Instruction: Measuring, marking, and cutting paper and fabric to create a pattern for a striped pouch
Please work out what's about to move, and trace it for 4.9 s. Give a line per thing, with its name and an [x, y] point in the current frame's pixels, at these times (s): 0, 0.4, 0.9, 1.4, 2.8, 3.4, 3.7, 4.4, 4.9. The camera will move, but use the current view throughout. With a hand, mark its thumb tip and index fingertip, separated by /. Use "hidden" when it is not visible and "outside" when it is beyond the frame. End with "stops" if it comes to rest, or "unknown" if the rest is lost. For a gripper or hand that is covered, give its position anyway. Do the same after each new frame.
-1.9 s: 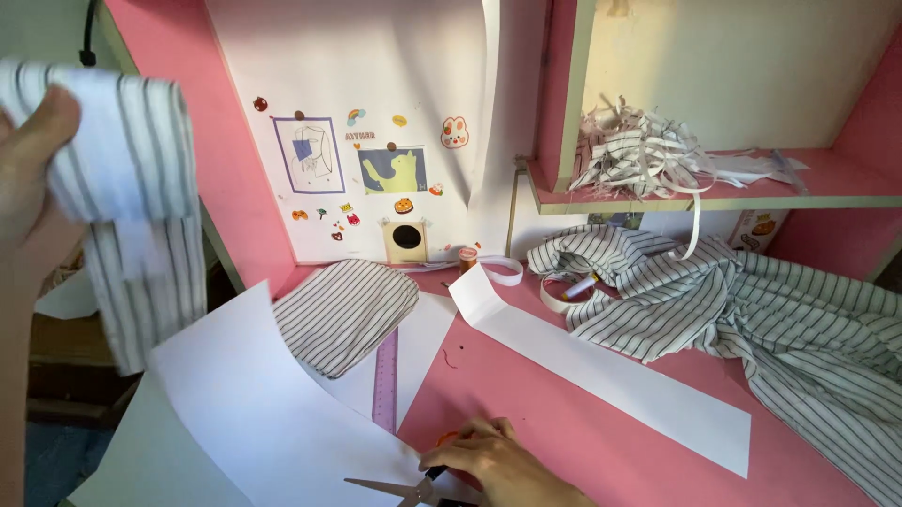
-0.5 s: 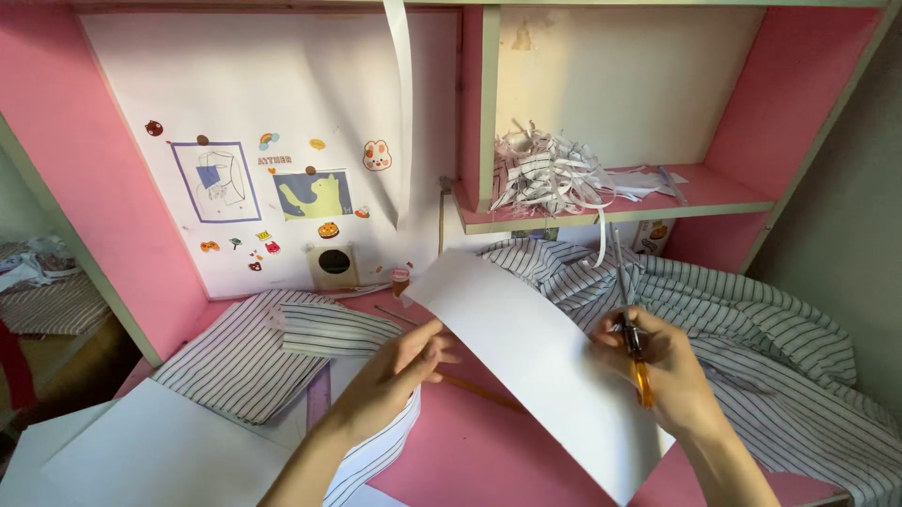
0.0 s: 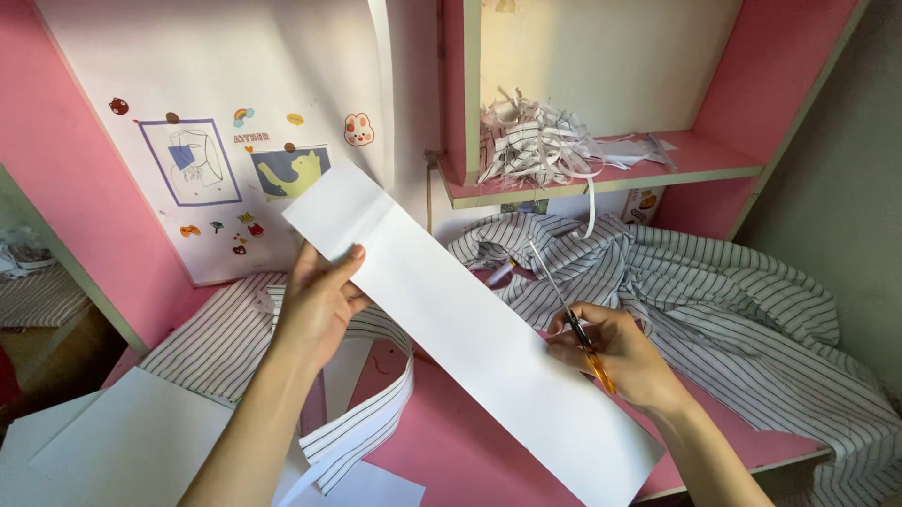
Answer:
long white paper strip: [472, 338] [454, 336] [450, 335] [444, 349] [388, 301] [395, 312] [396, 317] stops
orange-handled scissors: [578, 327] [567, 328] [583, 345] [582, 354] [452, 325] [458, 335] [464, 346] [467, 351] [467, 357]
left hand: [362, 252]/[349, 225] [345, 269]/[336, 250] [336, 267]/[329, 259] [355, 269]/[355, 266] [382, 296]/[378, 298] [387, 301]/[384, 289] [388, 301]/[384, 286] [389, 303]/[382, 288] [387, 304]/[374, 286]
right hand: [546, 352]/[547, 336] [541, 358]/[541, 344] [561, 362]/[556, 363] [567, 368]/[538, 359] [453, 379]/[427, 346] [455, 382]/[431, 350] [459, 384]/[432, 353] [444, 382]/[432, 364] [449, 387]/[430, 362]

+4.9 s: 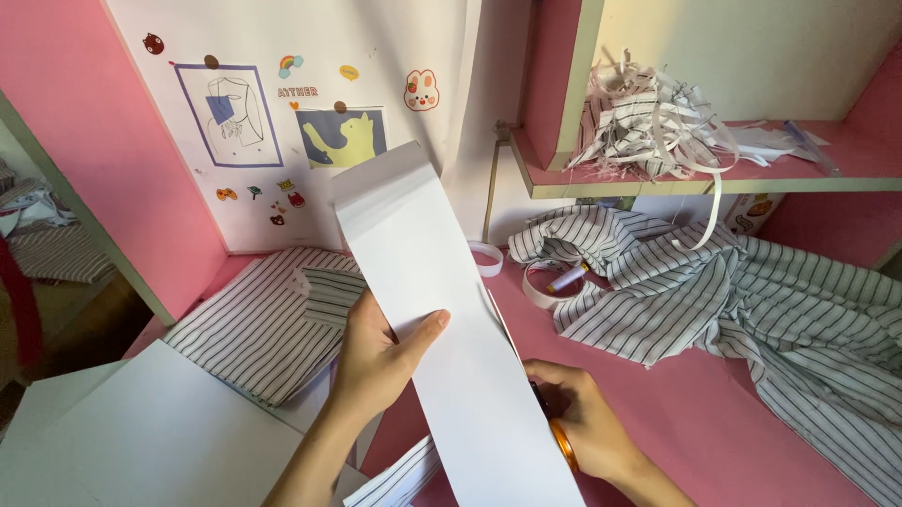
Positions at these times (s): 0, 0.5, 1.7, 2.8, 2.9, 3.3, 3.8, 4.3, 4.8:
long white paper strip: [451, 341] [449, 341] [454, 346] [592, 398] [585, 388] [577, 405] [577, 400] [578, 379] [442, 316]
orange-handled scissors: [536, 392] [530, 392] [528, 396] hidden hidden hidden hidden hidden [597, 335]
left hand: [443, 315]/[427, 287] [440, 311]/[423, 283] [442, 311]/[425, 278] [555, 420]/[564, 365] [557, 421]/[565, 364] [555, 418]/[564, 362] [568, 424]/[575, 364] [563, 402]/[537, 306] [397, 288]/[365, 260]
right hand: [509, 426]/[489, 391] [503, 424]/[485, 391] [499, 421]/[482, 391] [559, 421]/[561, 406] [563, 429]/[564, 415] [594, 464]/[594, 449] [592, 419]/[591, 403] [561, 374]/[560, 359] [563, 352]/[558, 335]

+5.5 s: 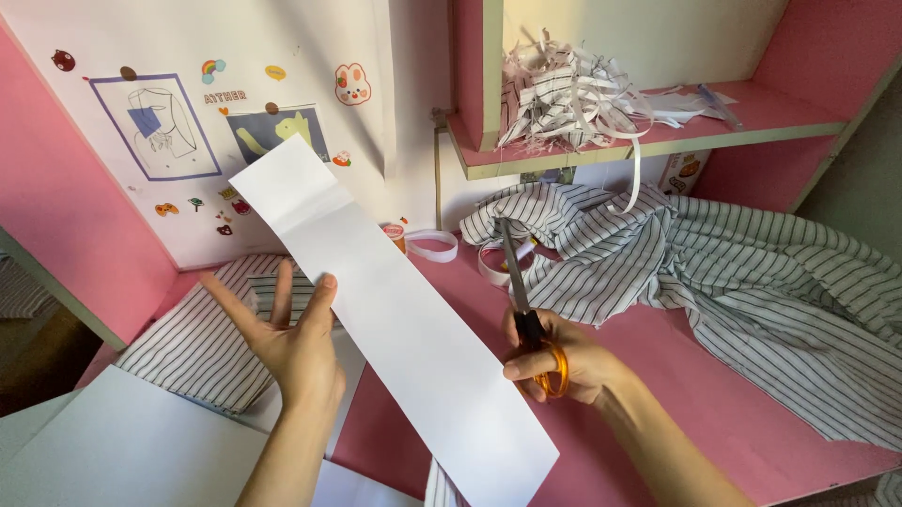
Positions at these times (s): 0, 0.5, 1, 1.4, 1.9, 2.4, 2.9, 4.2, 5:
long white paper strip: [402, 324] [404, 318] [422, 324] [386, 352] [340, 351] [316, 394] [351, 384] stops
orange-handled scissors: [527, 321] [530, 313] [535, 318] [600, 333] [648, 385] stops
striped fabric strip with zipper: [441, 486] [441, 486] [441, 486] [441, 486] [439, 350] [532, 310] [604, 230] [708, 260] [557, 262]
rounded striped fabric panel: [204, 342] [204, 342] [204, 342] [204, 342] [204, 342] [204, 342] [248, 327] [381, 302] [517, 437]
left hand: [339, 280]/[222, 276] [325, 279]/[236, 276] [362, 284]/[271, 265] [333, 288]/[311, 280] [347, 289]/[348, 259] [349, 277]/[335, 255] [233, 324]/[167, 294] [285, 306]/[284, 297] [573, 411]/[452, 258]
right hand: [502, 376]/[513, 349] [501, 334]/[501, 324] [507, 368]/[526, 344] [621, 330]/[607, 293] [468, 357]/[454, 320] [574, 305]/[571, 285] [684, 242]/[670, 223] [811, 189]/[799, 166] [583, 220]/[578, 225]

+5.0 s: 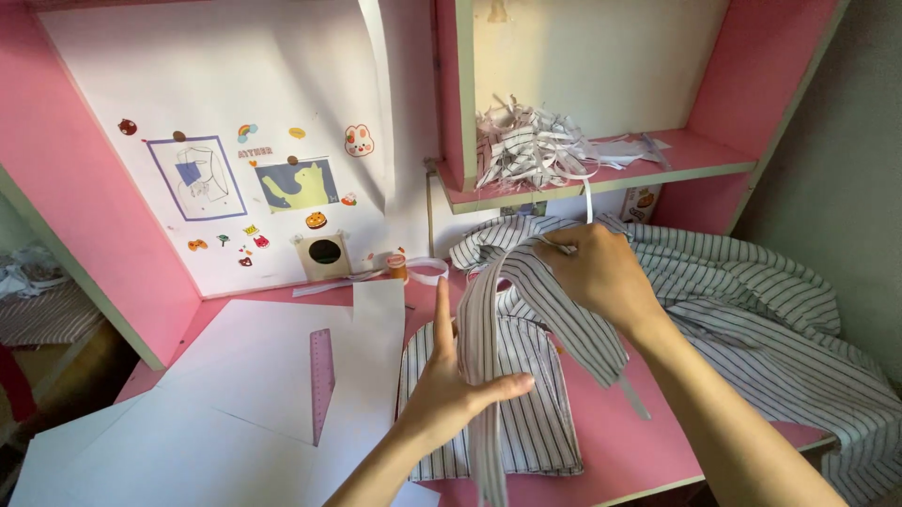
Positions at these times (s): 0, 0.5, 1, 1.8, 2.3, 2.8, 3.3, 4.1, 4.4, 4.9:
striped fabric strip with zipper: [514, 275] [495, 301] [455, 351] [483, 387] [501, 378] [499, 378] [496, 377] [473, 395] [465, 394] [451, 397]
left hand: [528, 380]/[440, 276] [422, 370]/[429, 384] [348, 344]/[336, 369] [367, 443]/[391, 416] outside/[333, 477] [329, 475]/[322, 487] [340, 474]/[321, 489] [276, 481]/[257, 495] [258, 462]/[246, 474] [244, 418]/[231, 432]
right hand: [536, 245]/[535, 249] [544, 279]/[561, 292] [551, 313]/[541, 305] [617, 319]/[571, 320] [364, 496]/[366, 473] [354, 468]/[358, 472] [368, 461]/[376, 470] [486, 384]/[496, 391] [559, 357]/[570, 355] [609, 355]/[634, 359]

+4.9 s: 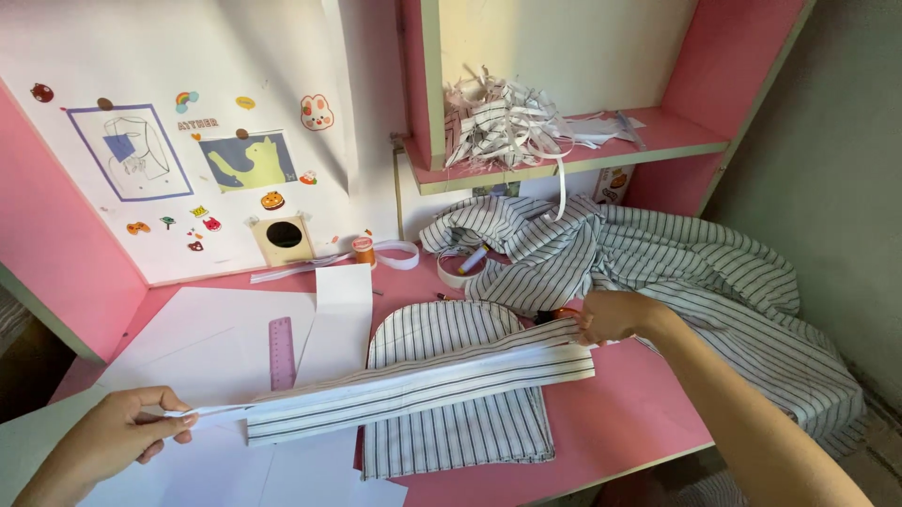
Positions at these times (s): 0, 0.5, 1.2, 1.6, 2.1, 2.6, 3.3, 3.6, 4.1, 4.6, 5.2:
striped fabric strip with zipper: [420, 386] [402, 383] [399, 388] [398, 385] [402, 377] [415, 368] [438, 370] [440, 378] stops
left hand: [194, 418]/[179, 433] [184, 393]/[176, 350] [555, 384]/[549, 381] [541, 395]/[532, 385] [555, 392]/[539, 396] [541, 379]/[525, 386] [277, 358]/[269, 382] [229, 377]/[213, 404] [206, 375]/[223, 372] [233, 382]/[234, 382] [320, 419]/[332, 368]
right hand: [581, 339]/[605, 343] [561, 364]/[589, 369] [568, 378]/[564, 352] [567, 382]/[550, 349] [565, 381]/[567, 364] [571, 366]/[595, 370] [593, 354]/[623, 362] [603, 350]/[635, 362] [602, 352]/[616, 355] [602, 353]/[613, 354] [536, 420]/[536, 365]

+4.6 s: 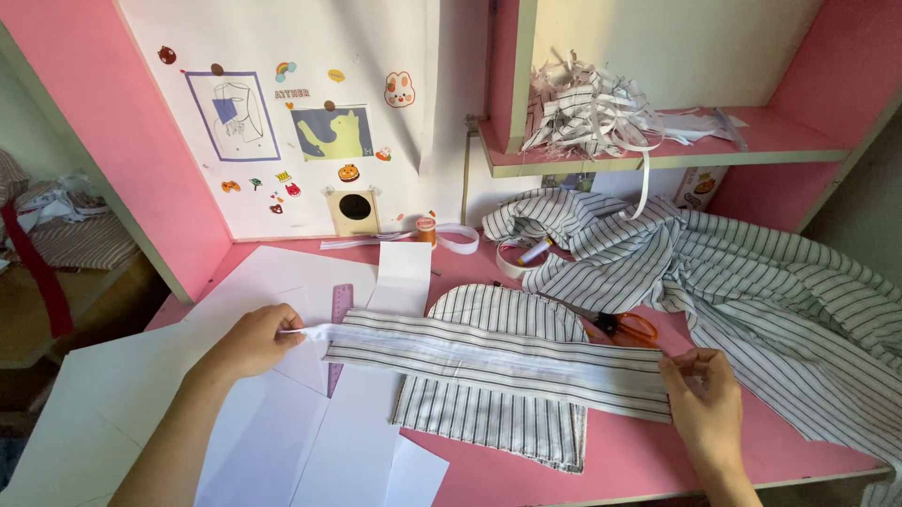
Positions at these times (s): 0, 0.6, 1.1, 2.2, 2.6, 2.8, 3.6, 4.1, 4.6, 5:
striped fabric strip with zipper: [493, 363] [493, 364] [518, 352] [504, 288] [504, 289] [508, 290] [515, 323] [516, 326] [516, 325] [518, 307]
left hand: [297, 334]/[297, 335] [372, 379]/[388, 333] [401, 333]/[414, 333] [388, 279]/[382, 282] [393, 298]/[396, 301] [384, 301]/[387, 304] [353, 318]/[344, 344] [352, 319]/[356, 345] [349, 335]/[351, 340] [347, 321]/[350, 324]
right hand: [666, 361]/[679, 364] [585, 418]/[592, 362] [617, 410]/[602, 364] [634, 302]/[663, 337] [625, 321]/[645, 319] [626, 323]/[642, 340] [653, 315]/[673, 327] [654, 314]/[675, 322] [660, 312]/[672, 325] [666, 310]/[672, 316]

